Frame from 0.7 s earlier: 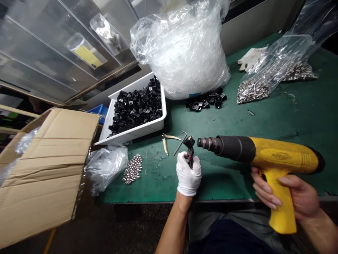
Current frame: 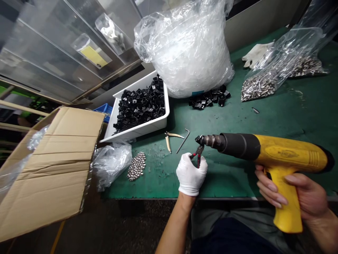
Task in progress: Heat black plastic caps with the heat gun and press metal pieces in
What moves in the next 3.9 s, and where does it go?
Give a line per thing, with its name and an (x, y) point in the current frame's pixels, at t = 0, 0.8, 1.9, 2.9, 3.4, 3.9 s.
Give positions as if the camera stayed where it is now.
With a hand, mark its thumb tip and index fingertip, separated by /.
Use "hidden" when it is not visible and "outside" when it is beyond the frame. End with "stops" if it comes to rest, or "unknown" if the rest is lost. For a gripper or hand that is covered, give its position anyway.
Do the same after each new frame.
yellow and black heat gun: (275, 152) (272, 159) (270, 157) stops
red and black pliers: (198, 152) (182, 163) stops
black plastic cap with metal insert: (200, 140) (188, 159) stops
left hand: (200, 158)/(191, 155) (190, 161)/(184, 162) stops
right hand: (288, 178)/(261, 168) (287, 185)/(259, 181) (287, 186)/(260, 181) (287, 183)/(260, 179) stops

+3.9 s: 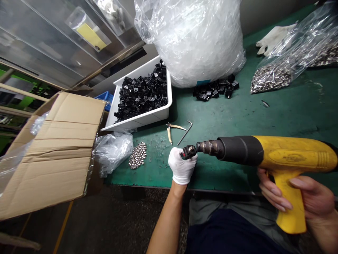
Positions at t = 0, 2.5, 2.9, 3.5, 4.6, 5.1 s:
yellow and black heat gun: (277, 152) hidden hidden outside stops
red and black pliers: (183, 155) (221, 167) (229, 161) (248, 164) (245, 168) (247, 169)
black plastic cap with metal insert: (190, 150) (223, 144) (231, 137) (233, 145) (228, 154) (227, 156)
L-shaped metal hex key: (186, 133) (186, 133) (186, 133) (187, 127) (209, 151) (210, 159)
right hand: (292, 182)/(263, 174) (215, 179)/(206, 158) (229, 173)/(218, 159) (251, 176)/(241, 159) (249, 180)/(240, 162) (251, 181)/(240, 163)

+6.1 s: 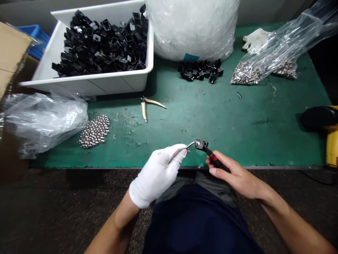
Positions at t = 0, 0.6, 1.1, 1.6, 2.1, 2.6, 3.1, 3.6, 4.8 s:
red and black pliers: (213, 159) (212, 164) (210, 167) (211, 168) (211, 167) (209, 166) (211, 167) (219, 164) (226, 166)
black plastic cap with metal insert: (201, 145) (201, 149) (202, 149) (204, 149) (204, 148) (205, 146) (204, 149) (206, 150) (211, 154)
L-shaped metal hex key: (185, 148) (187, 151) (189, 151) (192, 152) (193, 151) (194, 150) (193, 151) (195, 152) (193, 157)
left hand: (186, 153)/(190, 153) (188, 154)/(187, 167) (190, 156)/(189, 169) (192, 157)/(191, 170) (193, 156)/(192, 168) (194, 155)/(196, 168) (193, 158)/(194, 169) (195, 157)/(194, 169) (197, 158)/(191, 168)
right hand: (211, 169)/(207, 164) (210, 175)/(208, 175) (207, 180)/(204, 176) (207, 182)/(204, 178) (205, 181)/(202, 176) (202, 180)/(200, 175) (207, 179)/(204, 175) (221, 175)/(220, 176) (231, 179)/(230, 178)

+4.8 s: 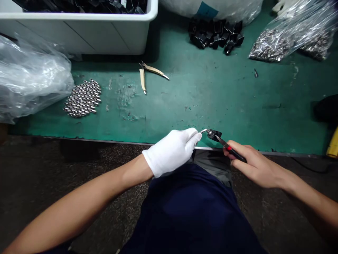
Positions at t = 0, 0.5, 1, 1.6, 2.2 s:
black plastic cap with metal insert: (214, 135) (216, 138) (215, 141) (211, 143) (213, 138)
L-shaped metal hex key: (199, 133) (198, 135) (201, 139) (197, 142) (196, 138)
left hand: (201, 136)/(193, 146) (202, 137)/(195, 150) (203, 141)/(197, 155) (197, 144)/(191, 158) (198, 142)/(194, 154)
right hand: (232, 160)/(231, 160) (237, 174)/(228, 167) (236, 174)/(226, 167) (234, 166)/(229, 165) (230, 163)/(225, 160)

